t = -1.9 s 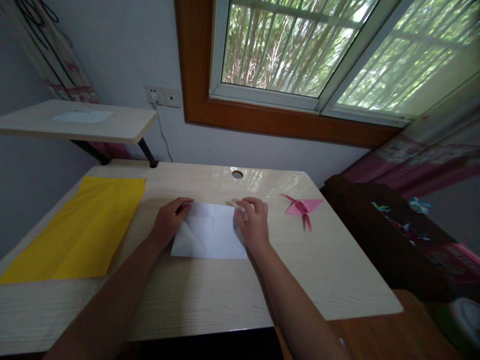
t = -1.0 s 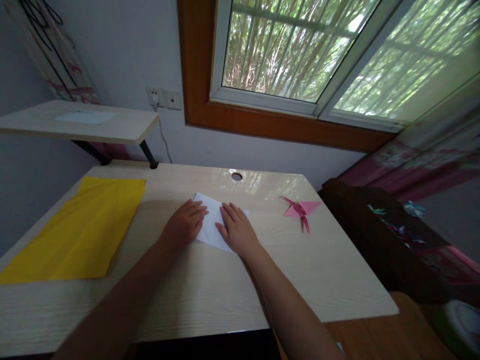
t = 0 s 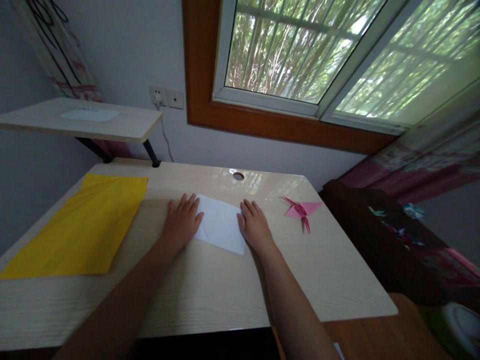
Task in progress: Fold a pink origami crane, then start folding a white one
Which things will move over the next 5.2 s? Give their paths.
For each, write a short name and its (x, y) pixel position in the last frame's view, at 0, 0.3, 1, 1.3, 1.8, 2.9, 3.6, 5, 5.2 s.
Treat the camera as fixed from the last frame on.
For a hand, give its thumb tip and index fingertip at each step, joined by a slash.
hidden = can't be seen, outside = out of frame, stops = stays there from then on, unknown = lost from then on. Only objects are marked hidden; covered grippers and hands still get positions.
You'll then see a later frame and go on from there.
left hand: (202, 214)/(203, 201) (191, 208)/(193, 195) (195, 208)/(205, 203) (214, 228)/(224, 219) (210, 224)/(217, 214) (208, 232)/(217, 219) (204, 236)/(221, 230) (207, 238)/(215, 232) (208, 237)/(216, 234)
right hand: (240, 215)/(240, 203) (246, 212)/(243, 202) (248, 210)/(244, 204) (247, 211)/(243, 205) (248, 213)/(239, 204) (222, 226)/(230, 219) (228, 217)/(232, 217) (231, 219)/(236, 227) (230, 215)/(235, 224)

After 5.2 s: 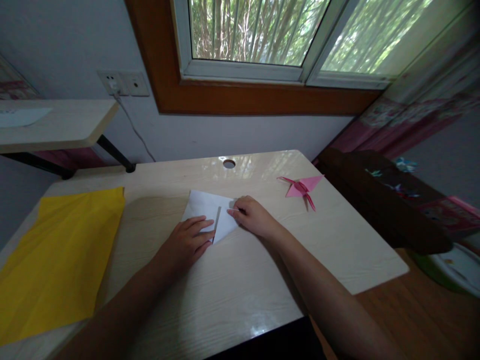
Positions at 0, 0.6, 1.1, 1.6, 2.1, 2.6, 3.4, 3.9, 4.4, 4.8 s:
white origami paper being folded: (209, 215) (210, 214) (210, 215) (210, 215) (209, 214) (205, 207) (205, 206) (204, 206) (208, 209) (208, 212)
left hand: (208, 241)/(216, 236) (209, 244)/(222, 240) (213, 247)/(224, 238) (213, 248)/(225, 237) (213, 247)/(225, 235) (211, 241)/(219, 225) (211, 242)/(219, 230) (210, 242)/(218, 230) (210, 244)/(223, 233) (211, 246)/(222, 237)
right hand: (229, 211)/(236, 219) (229, 210)/(233, 214) (231, 208)/(234, 211) (232, 207)/(235, 208) (232, 206)/(235, 205) (222, 220)/(221, 217) (225, 214)/(225, 214) (238, 198)/(240, 199) (233, 203)/(231, 204) (221, 221)/(216, 211)

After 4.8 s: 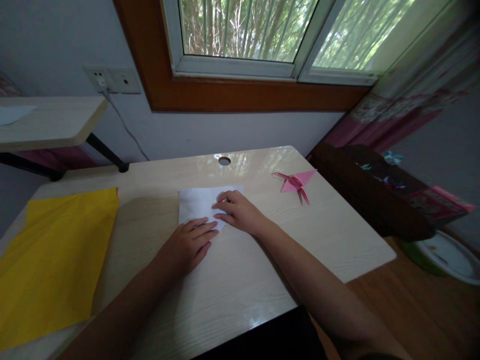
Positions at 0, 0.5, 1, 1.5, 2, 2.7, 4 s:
white origami paper being folded: (205, 209) (206, 210) (206, 211) (209, 210) (209, 212) (208, 213) (204, 221)
left hand: (208, 243)/(219, 234) (207, 243)/(218, 239) (211, 248)/(222, 242) (193, 235)/(211, 224) (193, 231)/(203, 223) (183, 230)/(197, 232) (192, 231)/(203, 234)

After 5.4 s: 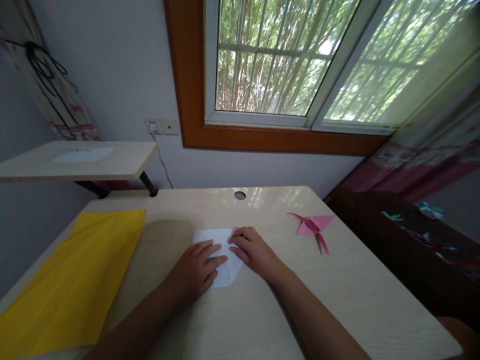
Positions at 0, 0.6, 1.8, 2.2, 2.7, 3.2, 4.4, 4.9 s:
white origami paper being folded: (217, 254) (217, 252) (217, 247) (217, 247) (217, 246) (215, 247) (223, 240) (224, 245)
left hand: (214, 271)/(228, 258) (217, 284)/(235, 274) (214, 281)/(231, 269) (215, 281)/(231, 269) (214, 280)/(231, 269) (215, 281)/(230, 269) (204, 265)/(218, 246) (207, 258)/(212, 239)
right hand: (234, 249)/(229, 243) (236, 246)/(230, 243) (252, 232)/(243, 230) (253, 231)/(244, 230) (255, 234)/(246, 228) (234, 249)/(229, 243) (240, 244)/(237, 242) (235, 256)/(231, 249)

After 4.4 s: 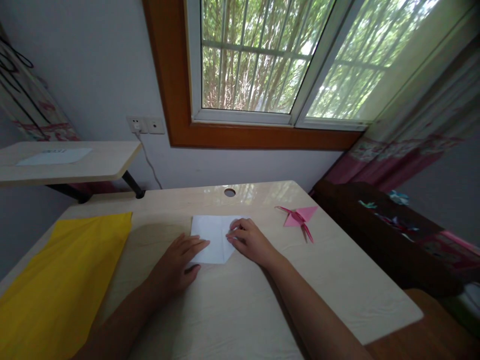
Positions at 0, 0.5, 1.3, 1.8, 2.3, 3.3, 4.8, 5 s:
white origami paper being folded: (214, 237) (214, 242) (204, 254) (198, 254) (199, 253) (203, 234) (208, 232) (208, 234)
left hand: (195, 263)/(208, 243) (198, 256)/(202, 237) (196, 251)/(201, 247) (193, 248)/(197, 246) (196, 249)/(195, 247) (188, 241)/(193, 231) (194, 250)/(201, 238) (199, 256)/(208, 244)
right hand: (230, 240)/(227, 238) (226, 252)/(222, 245) (211, 274)/(207, 258) (208, 279)/(197, 269) (208, 279)/(197, 270) (209, 270)/(202, 264) (213, 268)/(205, 262) (214, 272)/(204, 265)

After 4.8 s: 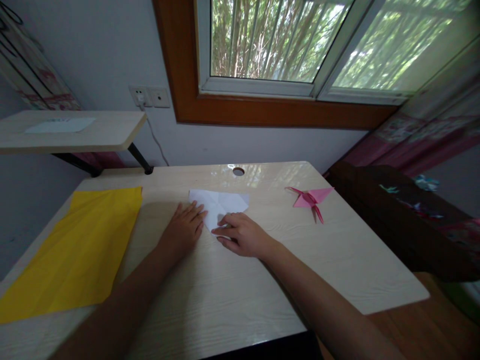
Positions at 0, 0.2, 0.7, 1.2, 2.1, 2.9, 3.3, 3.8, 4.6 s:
left hand: (202, 224)/(209, 214) (207, 229)/(216, 219) (203, 226)/(201, 211) (198, 219)/(196, 207) (201, 221)/(207, 210) (207, 229)/(216, 219) (201, 221)/(206, 209) (207, 228)/(213, 217) (207, 228)/(212, 215)
right hand: (221, 241)/(213, 235) (221, 244)/(212, 238) (222, 242)/(212, 238) (224, 238)/(213, 237) (225, 230)/(215, 228) (226, 233)/(215, 230) (224, 231)/(214, 221) (224, 230)/(215, 224) (225, 227)/(215, 220)

